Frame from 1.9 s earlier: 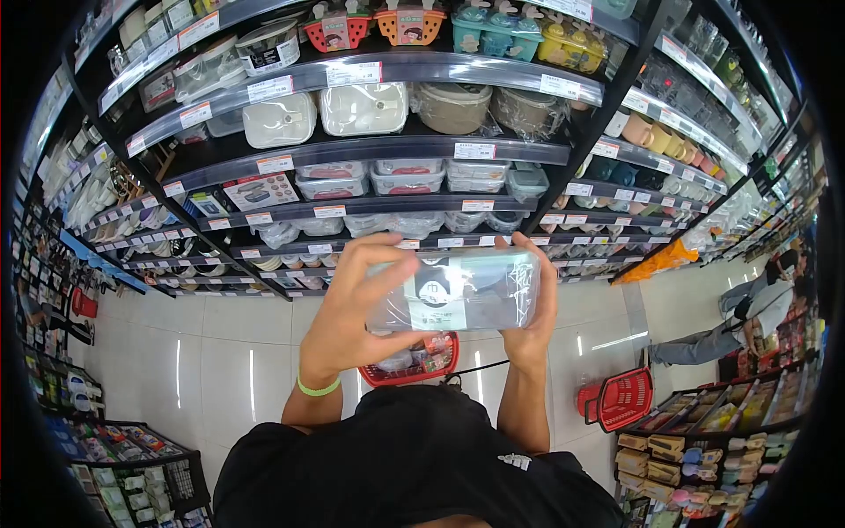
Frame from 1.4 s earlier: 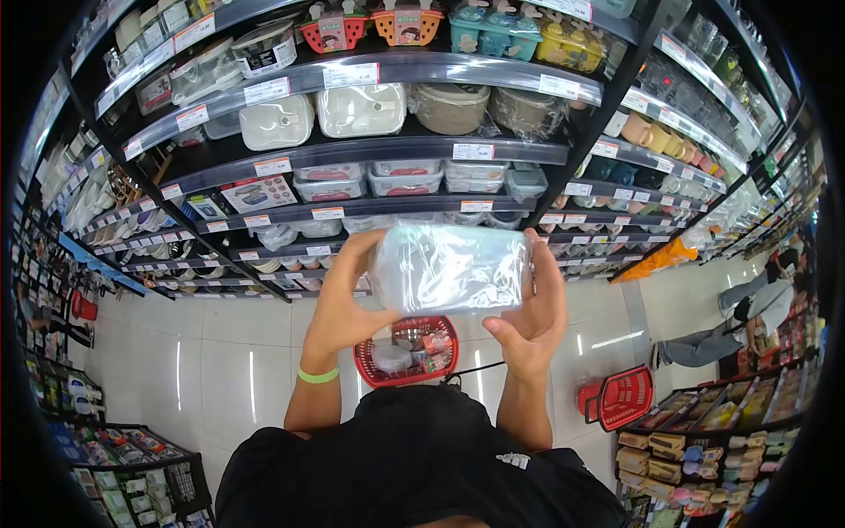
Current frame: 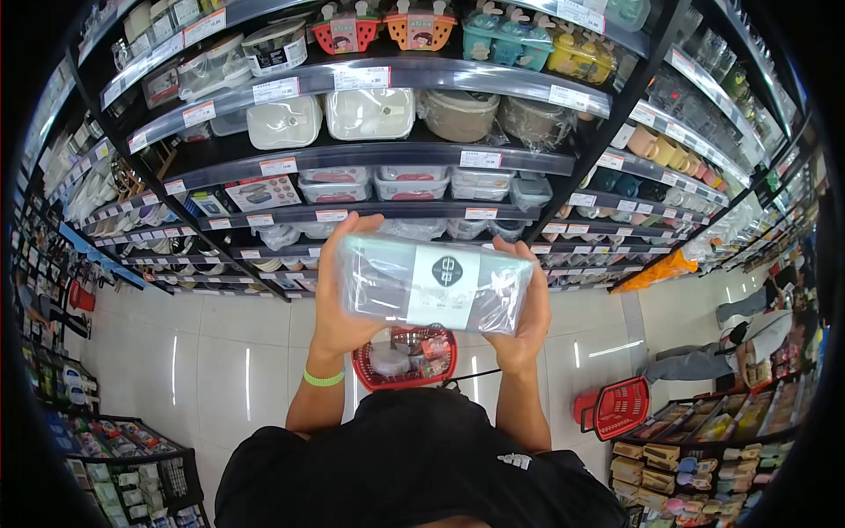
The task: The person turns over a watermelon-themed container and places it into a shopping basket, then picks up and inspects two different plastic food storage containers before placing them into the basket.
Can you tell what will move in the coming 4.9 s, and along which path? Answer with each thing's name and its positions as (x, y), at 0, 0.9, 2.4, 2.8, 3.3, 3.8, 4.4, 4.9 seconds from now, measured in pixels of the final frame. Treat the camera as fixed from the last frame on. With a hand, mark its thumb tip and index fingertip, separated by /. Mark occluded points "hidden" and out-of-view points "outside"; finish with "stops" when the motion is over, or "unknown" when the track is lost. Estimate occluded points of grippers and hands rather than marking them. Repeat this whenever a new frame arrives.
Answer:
clear bento box with mint-green lid: (436, 284) (444, 276) (454, 262) (454, 263) (458, 252) (458, 256) (449, 263) (448, 290)
left hand: (416, 323)/(355, 216) (400, 294)/(360, 219) (385, 305)/(318, 187) unknown
right hand: (477, 318)/(518, 244) (517, 297)/(510, 246) (557, 311)/(559, 206) (546, 304)/(546, 216) (551, 296)/(547, 209) (545, 296)/(546, 214) (503, 314)/(543, 217) (497, 349)/(538, 236)

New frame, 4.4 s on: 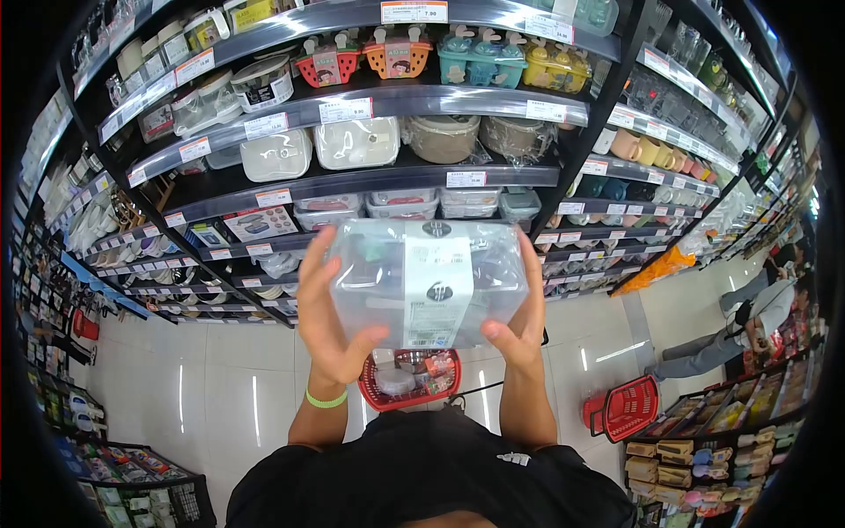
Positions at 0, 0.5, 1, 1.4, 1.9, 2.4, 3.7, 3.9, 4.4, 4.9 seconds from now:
clear bento box with mint-green lid: (428, 282) (429, 307) (421, 325) (419, 329) (416, 332) (416, 331) (430, 287) (448, 283) (436, 293) (384, 317)
left hand: (389, 328)/(325, 245) (397, 355)/(333, 278) (385, 353)/(327, 305) (380, 353)/(326, 310) (377, 357)/(324, 317) (379, 355)/(323, 315) (389, 322)/(390, 308) (413, 349)/(384, 274) (398, 328)/(362, 273) (360, 264)/(372, 247)
right hand: (482, 326)/(517, 233) (481, 358)/(512, 251) (484, 364)/(502, 268) (482, 363)/(499, 269) (479, 366)/(500, 271) (478, 367)/(501, 270) (518, 286)/(485, 263) (513, 308)/(513, 267) (491, 334)/(513, 269) (431, 369)/(402, 347)

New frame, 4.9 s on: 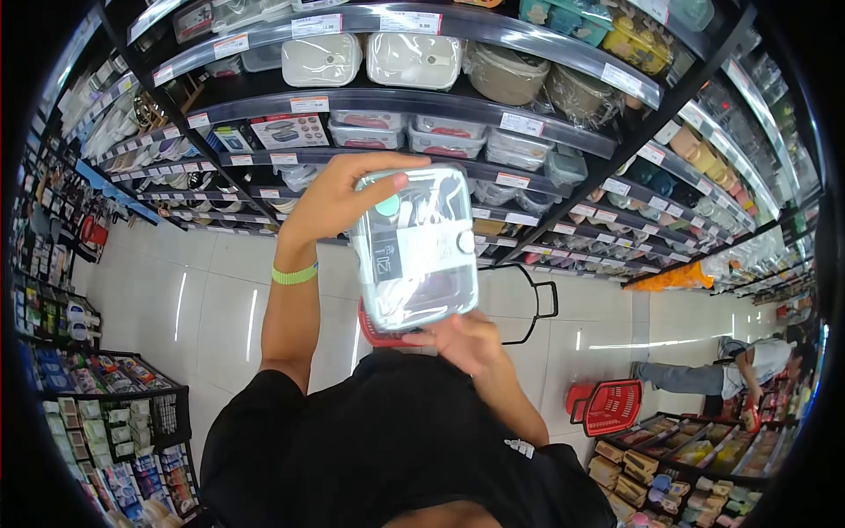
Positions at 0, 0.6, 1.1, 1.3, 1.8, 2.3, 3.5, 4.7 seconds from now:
clear bento box with mint-green lid: (416, 247) (436, 251) (425, 346) (424, 318) (426, 301) (423, 294) stops
left hand: (402, 179)/(419, 163) (426, 220)/(431, 196) (408, 333)/(405, 329) (407, 310)/(405, 311) (405, 292)/(413, 298) (409, 334)/(411, 335) (393, 342)/(394, 339) (335, 344)/(339, 342)
right hand: (453, 317)/(425, 285) (467, 284)/(448, 276) (444, 348)/(438, 361) (441, 317)/(441, 325) (439, 287)/(445, 293) (446, 326)/(450, 328) (478, 369)/(477, 367) (427, 352)/(427, 350)

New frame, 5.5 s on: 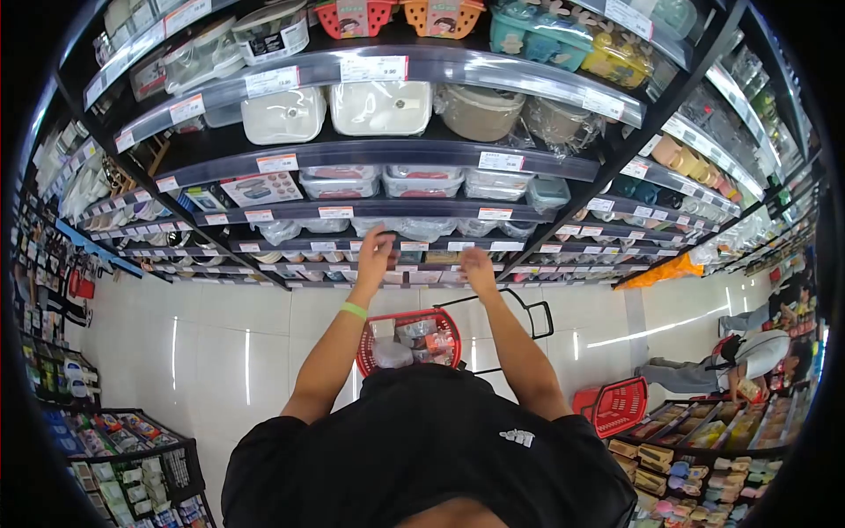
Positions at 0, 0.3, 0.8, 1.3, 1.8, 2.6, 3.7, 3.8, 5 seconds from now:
clear food container with red and white label: (422, 173) (422, 173) (426, 177) (435, 190) (398, 285) (324, 295) (357, 313) (355, 313) (308, 316)
left hand: (389, 246)/(384, 227) (402, 186)/(390, 165) (409, 182)/(386, 167) (403, 200)/(396, 203) (364, 297)/(353, 281) (241, 319)/(258, 274) (277, 310)/(307, 312) (275, 311)/(305, 312) (235, 350)/(221, 288)
right hand: (463, 264)/(464, 251) (473, 187)/(488, 171) (447, 183)/(461, 170) (472, 188)/(481, 187) (433, 289)/(438, 276) (343, 346)/(368, 261) (373, 356)/(400, 304) (373, 356)/(399, 304) (346, 363)/(365, 307)

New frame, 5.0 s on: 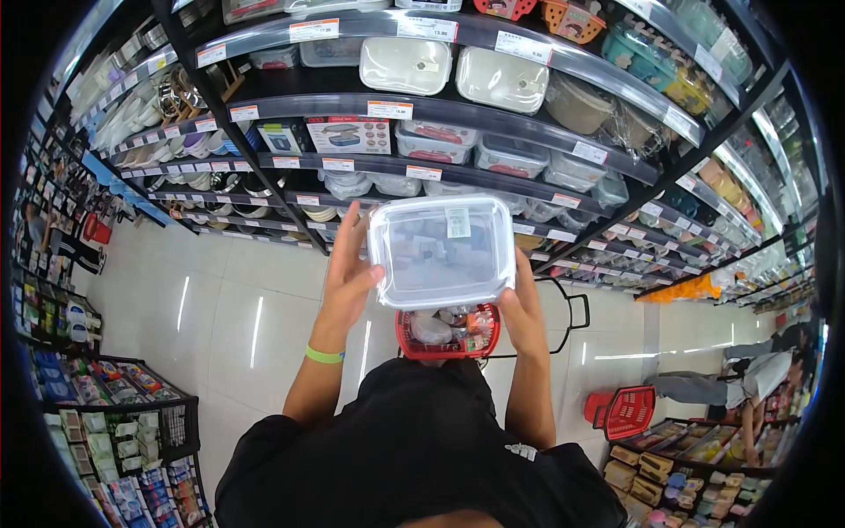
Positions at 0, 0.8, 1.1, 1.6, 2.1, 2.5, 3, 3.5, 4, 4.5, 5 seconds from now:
clear food container with red and white label: (442, 251) (443, 274) (434, 279) (435, 282) (448, 275) (439, 274) (446, 280) (464, 274) (439, 261) stops
left hand: (382, 270)/(359, 204) (378, 321)/(372, 222) (367, 335)/(361, 238) (369, 350)/(363, 253) (380, 316)/(373, 225) (366, 300)/(362, 226) (358, 289)/(371, 225) (382, 256)/(406, 212) (352, 228)/(387, 215) (356, 225)/(395, 219) (350, 223)/(390, 217)
right hand: (503, 291)/(509, 245) (491, 323)/(510, 254) (480, 323)/(495, 255) (473, 321)/(489, 255) (484, 328)/(499, 267) (478, 330)/(490, 263) (477, 341)/(500, 258) (500, 330)/(511, 272) (494, 306)/(496, 256) (506, 302)/(498, 261) (507, 301)/(498, 259)

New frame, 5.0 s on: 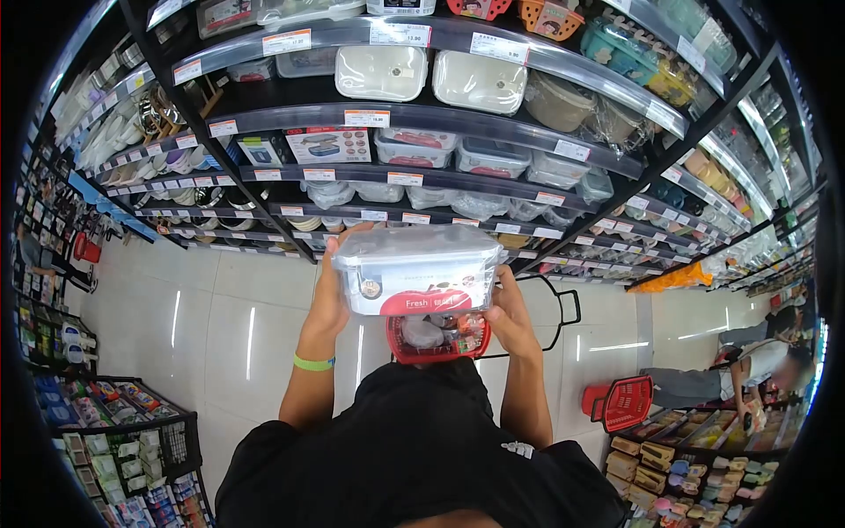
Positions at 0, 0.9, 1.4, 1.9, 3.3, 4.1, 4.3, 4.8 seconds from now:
clear food container with red and white label: (419, 271) (412, 276) (423, 275) (417, 275) (442, 317) (431, 318) (427, 320) (401, 329)
left hand: (328, 240)/(369, 231) (320, 245)/(362, 235) (334, 242)/(375, 233) (332, 253)/(356, 235) (425, 376)/(422, 331) (414, 387)/(392, 352) (410, 387)/(388, 348) (377, 392)/(343, 337)
right hand: (490, 311)/(480, 267) (479, 315)/(474, 271) (487, 314)/(488, 269) (510, 307)/(474, 270) (477, 287)/(441, 285) (483, 290)/(450, 283) (483, 292)/(449, 280) (464, 310)/(429, 290)

